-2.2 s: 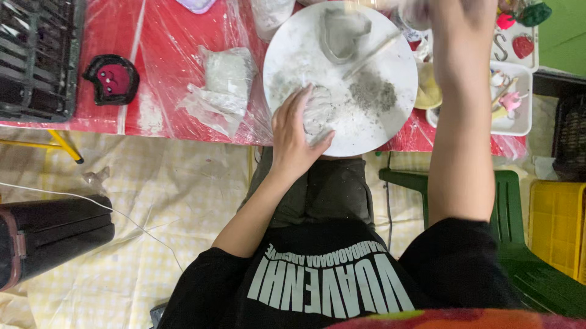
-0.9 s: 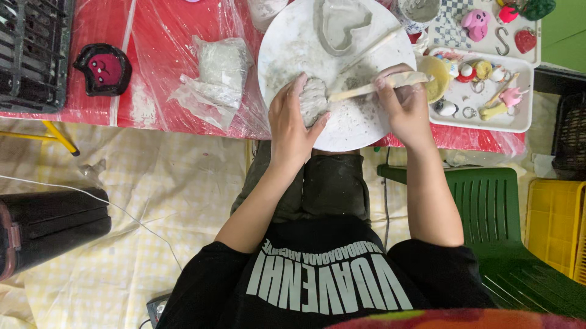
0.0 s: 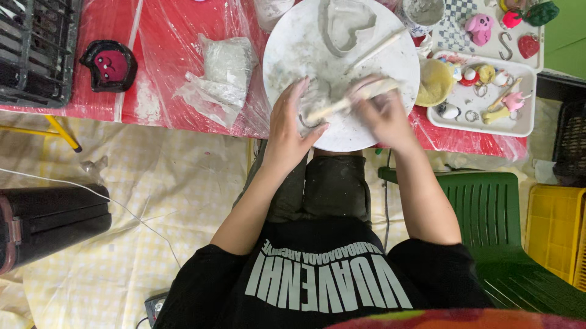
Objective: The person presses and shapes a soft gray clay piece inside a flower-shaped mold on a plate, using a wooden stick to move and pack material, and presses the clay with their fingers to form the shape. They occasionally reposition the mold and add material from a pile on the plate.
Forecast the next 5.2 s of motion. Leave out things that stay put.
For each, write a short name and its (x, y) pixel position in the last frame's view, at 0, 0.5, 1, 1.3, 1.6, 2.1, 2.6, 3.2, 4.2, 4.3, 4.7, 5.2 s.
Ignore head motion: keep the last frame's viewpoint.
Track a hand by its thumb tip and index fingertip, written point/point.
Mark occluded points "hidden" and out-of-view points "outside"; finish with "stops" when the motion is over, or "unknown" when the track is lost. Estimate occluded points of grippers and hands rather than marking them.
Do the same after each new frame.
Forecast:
flat wooden sculpting tool: (352, 101) (344, 93) (346, 96) (359, 82) (350, 81) (307, 70) (313, 41) (359, 53) (351, 49) (351, 46) (363, 45) (356, 50)
left hand: (328, 125)/(300, 80) (318, 124)/(280, 86) (321, 126)/(287, 91) (323, 126)/(282, 92) (325, 128)/(281, 94) (329, 129)/(272, 103) (327, 126)/(280, 95) (336, 128)/(297, 85) (337, 132)/(291, 78) (336, 133)/(293, 77) (334, 135)/(304, 74) (334, 137)/(298, 73)
right hand: (358, 91)/(358, 87) (349, 82)/(350, 80) (354, 87)/(353, 82) (355, 83)/(356, 80) (353, 76)/(353, 74) (302, 64)/(310, 64) (304, 32)/(314, 40) (354, 32)/(357, 39) (345, 36)/(351, 41) (341, 34)/(348, 37) (353, 24)/(362, 39) (344, 37)/(354, 55)

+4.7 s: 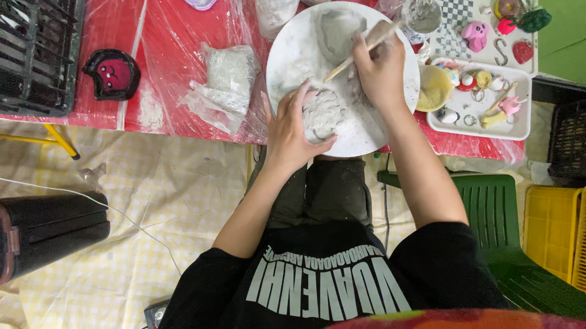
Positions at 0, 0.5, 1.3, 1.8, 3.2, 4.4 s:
flat wooden sculpting tool: (363, 51) (356, 56) (371, 90) (382, 96) (368, 133) (359, 139)
left hand: (334, 140)/(305, 81) (335, 142)/(299, 79) (338, 141)/(312, 74) (339, 142)/(321, 75) (337, 141)/(324, 80) (338, 143)/(321, 88)
right hand: (352, 31)/(362, 46) (344, 44)/(353, 61) (366, 71)/(368, 89) (373, 81)/(366, 96) (369, 111)/(370, 123) (353, 148)/(353, 136)

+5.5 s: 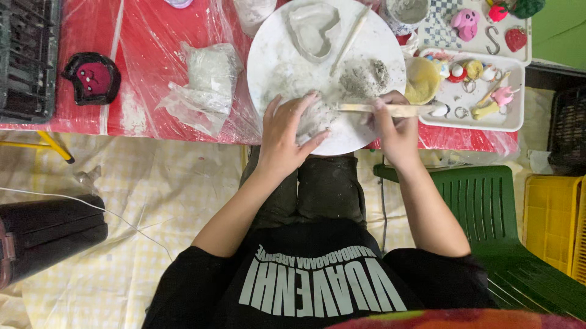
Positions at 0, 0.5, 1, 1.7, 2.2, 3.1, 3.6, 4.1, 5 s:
flat wooden sculpting tool: (389, 110) (389, 128) (409, 127) (408, 128) (403, 126) (350, 141) (372, 132) (380, 133) (372, 136)
left hand: (329, 134)/(314, 93) (336, 125)/(335, 116) (324, 105)/(324, 95) (329, 106)/(328, 100) (327, 115)/(319, 112) (318, 102)/(326, 77) (327, 117)/(328, 72) (327, 118)/(324, 68) (326, 117)/(332, 78)
right hand: (375, 103)/(373, 109) (382, 121)/(378, 126) (408, 120)/(404, 124) (407, 122)/(402, 127) (400, 119)/(394, 122) (341, 151)/(342, 138) (363, 126)/(365, 128) (368, 123)/(370, 131) (364, 140)/(363, 133)

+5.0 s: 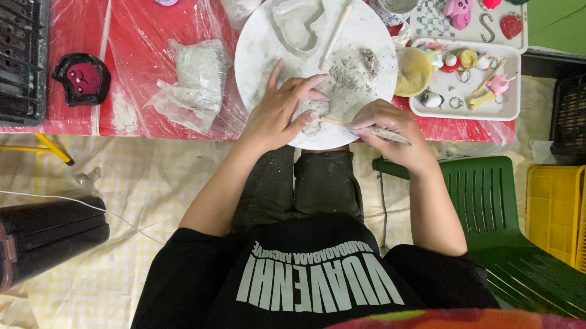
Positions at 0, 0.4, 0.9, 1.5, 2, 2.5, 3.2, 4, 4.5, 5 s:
flat wooden sculpting tool: (366, 130) (369, 132) (370, 133) (363, 143) (365, 155) (366, 131) (367, 133) (380, 130) (356, 150) (372, 146)
flower-shaped gray clay piece: (310, 114) (310, 114) (310, 115) (309, 116) (311, 116) (311, 116) (311, 116) (312, 117) (320, 118) (337, 112)
left hand: (319, 112)/(325, 72) (317, 111)/(322, 72) (322, 120)/(324, 74) (320, 139)/(327, 78) (318, 149)/(329, 80) (319, 148)/(330, 80) (319, 146)/(330, 79) (321, 142)/(330, 81) (329, 140)/(328, 76) (356, 135)/(337, 75)
right hand: (359, 134)/(357, 127) (356, 136)/(356, 129) (356, 136)/(357, 129) (352, 147)/(355, 142) (354, 150)/(357, 149) (361, 132)/(362, 130) (356, 137)/(358, 132) (370, 122)/(376, 127) (367, 125)/(362, 145) (379, 117)/(373, 139)

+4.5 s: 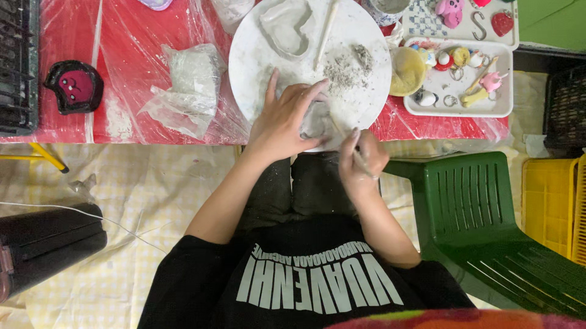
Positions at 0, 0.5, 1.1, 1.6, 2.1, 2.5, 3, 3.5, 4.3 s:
flat wooden sculpting tool: (353, 150) (369, 146) (372, 145) (387, 139) (369, 152) (384, 139) (375, 138) (378, 127) (373, 116)
flower-shaped gray clay piece: (316, 119) (332, 113) (333, 116) (336, 115) (333, 116) (336, 115) (333, 117) (325, 116) (316, 116)
left hand: (326, 141)/(323, 77) (352, 135)/(332, 76) (345, 134)/(341, 92) (341, 134)/(334, 94) (337, 147)/(346, 107) (337, 144)/(329, 97) (331, 146)/(332, 102) (323, 138)/(313, 96) (316, 128)/(302, 83)
right hand: (363, 124)/(358, 145) (375, 116)/(369, 138) (375, 120)/(374, 136) (387, 119)/(380, 138) (378, 121)/(370, 139) (383, 118)/(374, 136) (373, 119)/(368, 134) (375, 107)/(376, 128) (357, 100)/(366, 114)

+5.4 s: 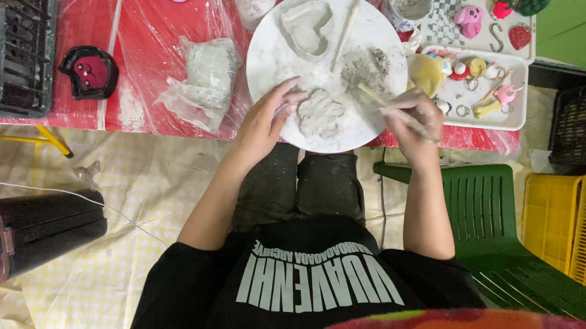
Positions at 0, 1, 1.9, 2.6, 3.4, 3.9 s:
flat wooden sculpting tool: (397, 112) (360, 165) (408, 162) (441, 148) (428, 78) (399, 80)
left hand: (293, 111)/(297, 81) (329, 153)/(329, 111) (331, 162)/(350, 125) (322, 146)/(319, 104) (296, 97)/(299, 82) (291, 94)/(298, 83)
right hand: (390, 104)/(397, 107) (355, 146)/(359, 150) (398, 141)/(402, 148) (429, 132)/(436, 136) (423, 76)/(426, 64) (402, 83)/(406, 82)

